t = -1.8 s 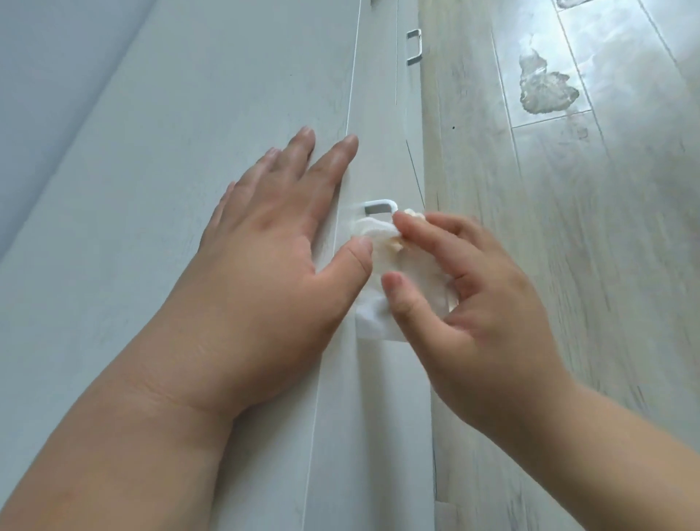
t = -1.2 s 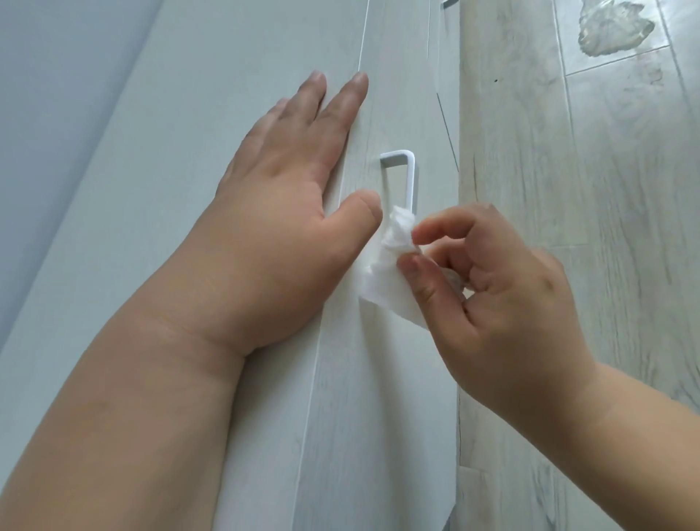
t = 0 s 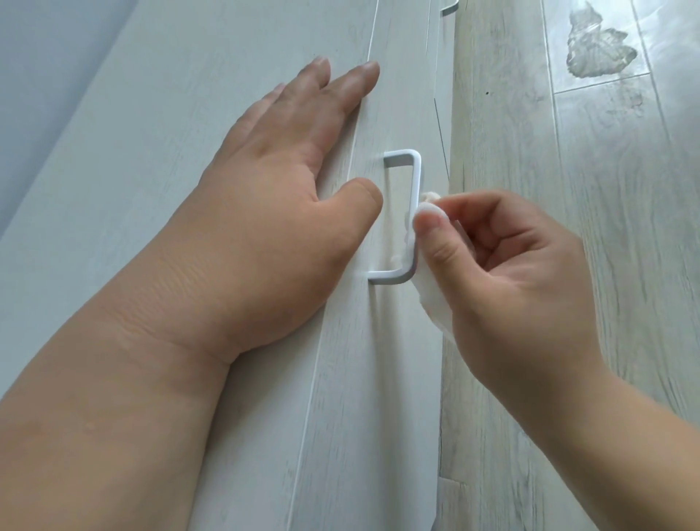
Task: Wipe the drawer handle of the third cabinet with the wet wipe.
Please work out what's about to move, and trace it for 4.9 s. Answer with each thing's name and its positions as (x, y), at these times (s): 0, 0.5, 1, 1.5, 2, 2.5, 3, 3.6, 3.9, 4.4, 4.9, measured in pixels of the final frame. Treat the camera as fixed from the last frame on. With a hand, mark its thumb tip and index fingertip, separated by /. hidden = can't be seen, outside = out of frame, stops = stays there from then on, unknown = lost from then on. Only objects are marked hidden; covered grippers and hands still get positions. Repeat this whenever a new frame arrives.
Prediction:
white wet wipe: (429, 257) (427, 258) (432, 230) (429, 235) (435, 201) (433, 174) (429, 174) (412, 155) (409, 152) (418, 159) (419, 203)
left hand: (370, 175)/(382, 30) (368, 175)/(384, 30) (367, 177)/(384, 36) (374, 174)/(390, 27) (374, 177)/(391, 37) (366, 175)/(367, 32) (366, 170)/(363, 39) (367, 166)/(363, 39) (366, 171)/(368, 40) (368, 170)/(369, 38) (370, 163)/(368, 31)
right hand: (430, 215)/(428, 219) (429, 235)/(422, 225) (430, 213)/(428, 215) (423, 225)/(419, 232) (431, 182)/(426, 185) (427, 156)/(415, 155) (436, 159)/(421, 153) (411, 142)/(398, 152) (402, 138)/(393, 151) (422, 142)/(406, 153) (428, 204)/(424, 202)

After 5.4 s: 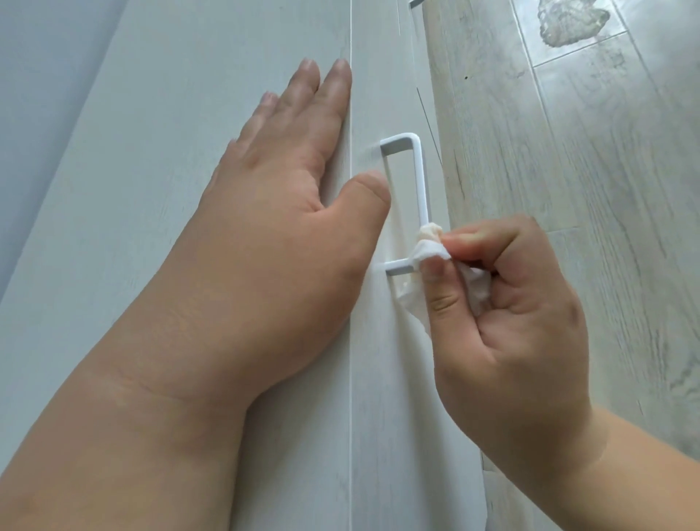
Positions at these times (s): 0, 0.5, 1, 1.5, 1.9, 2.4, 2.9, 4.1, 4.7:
white wet wipe: (429, 254) (396, 269) (404, 273) (401, 278) (426, 326) (452, 333) (474, 309) (458, 286) (458, 241)
right hand: (437, 255)/(442, 257) (404, 280)/(412, 293) (413, 264)/(419, 308) (400, 277)/(408, 317) (404, 283)/(394, 267) (410, 294)/(384, 259) (430, 254)/(413, 258) (427, 243)/(405, 246) (426, 174)/(411, 206)

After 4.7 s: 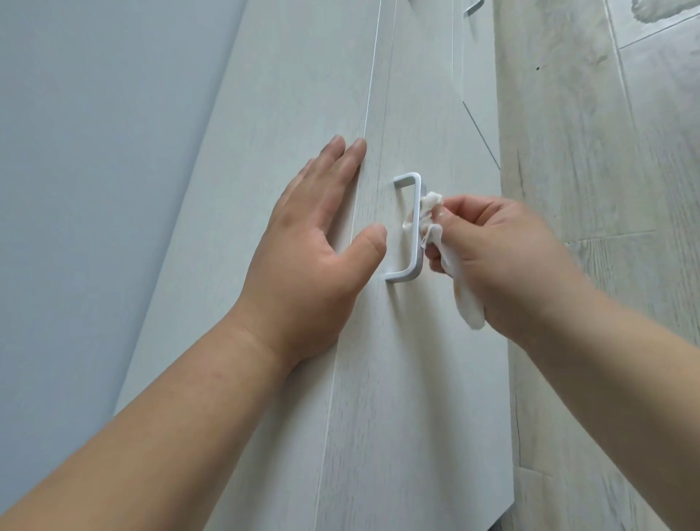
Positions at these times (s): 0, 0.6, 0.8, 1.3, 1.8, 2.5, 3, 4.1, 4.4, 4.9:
white wet wipe: (451, 257) (456, 254) (452, 232) (440, 220) (433, 241) (447, 234) (432, 246) (411, 316) (405, 314) (396, 344)
white cabinet door with handle: (427, 307) (427, 307) (427, 307) (427, 307) (427, 307) (450, 330) (438, 322) stops
right hand: (427, 204)/(412, 230) (425, 215)/(419, 232) (429, 197)/(422, 191) (417, 188)/(406, 187) (420, 219)/(401, 209) (444, 197)/(415, 190) (419, 217)/(393, 206) (418, 283)/(402, 266) (415, 283)/(402, 264) (412, 310)/(401, 307)

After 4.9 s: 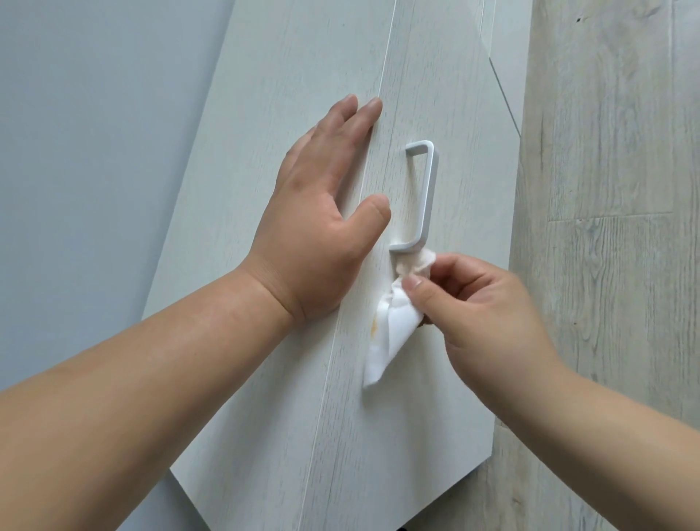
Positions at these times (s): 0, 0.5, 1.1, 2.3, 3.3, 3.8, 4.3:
white wet wipe: (395, 312) (439, 249) (531, 193) outside outside outside outside
left hand: (374, 196)/(368, 103) (365, 198)/(364, 108) (367, 210)/(366, 124) outside outside outside outside
right hand: (413, 281)/(402, 278) (447, 224)/(430, 220) (569, 192)/(542, 204) outside outside outside outside

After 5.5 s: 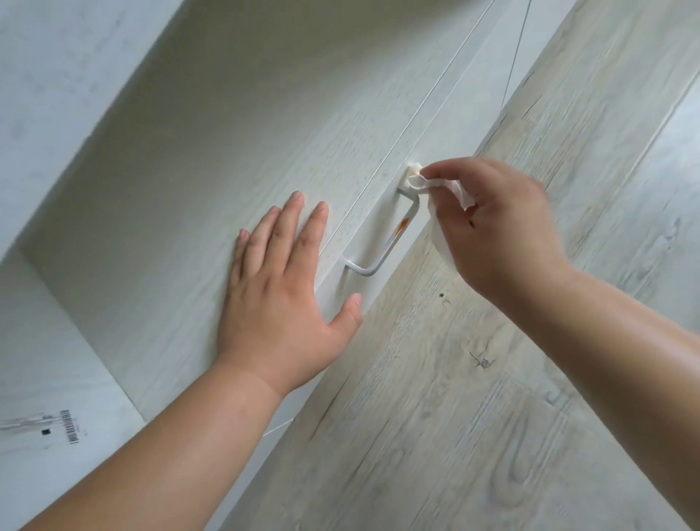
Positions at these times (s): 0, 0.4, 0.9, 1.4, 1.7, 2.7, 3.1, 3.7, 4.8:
white wet wipe: (429, 188) (406, 185) (405, 186) (411, 197) (414, 201) (412, 204) (423, 196) (408, 231) (435, 257)
right hand: (440, 187)/(427, 177) (431, 184)/(409, 185) (422, 182)/(407, 186) (422, 190)/(420, 196) (423, 201)/(422, 204) (416, 201)/(408, 212) (431, 193)/(427, 203) (416, 216)/(413, 213) (398, 236)/(393, 223)

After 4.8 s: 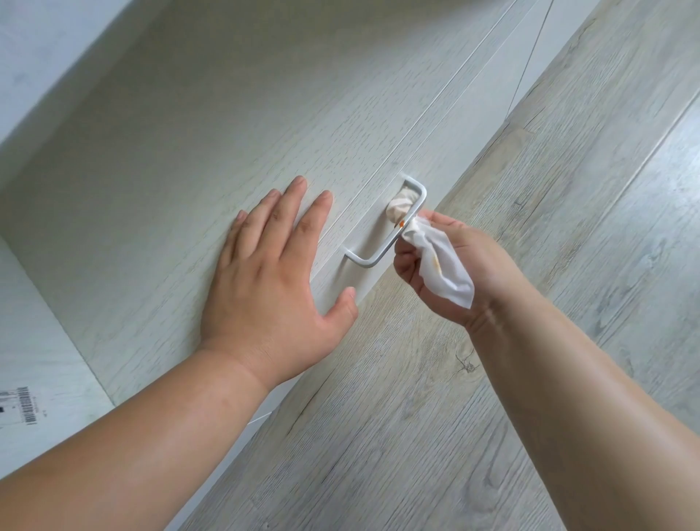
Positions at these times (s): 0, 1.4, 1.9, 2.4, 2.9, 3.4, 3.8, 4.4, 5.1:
white wet wipe: (435, 254) (420, 182) (410, 184) (390, 218) (388, 220) (367, 255) (354, 258) (349, 260) (381, 269)
left hand: (347, 287)/(320, 195) (347, 286)/(319, 194) (348, 285)/(319, 193) (346, 286)/(318, 192) (348, 286)/(320, 192) (341, 286)/(319, 192) (330, 278)/(319, 193) (324, 282)/(319, 192) (320, 287)/(318, 194)
right hand: (400, 229)/(396, 215) (420, 202)/(423, 213) (421, 175)/(406, 221) (388, 219)/(396, 242) (392, 215)/(401, 237) (355, 256)/(359, 282) (350, 252)/(354, 272) (343, 258)/(359, 282) (379, 263)/(383, 277)

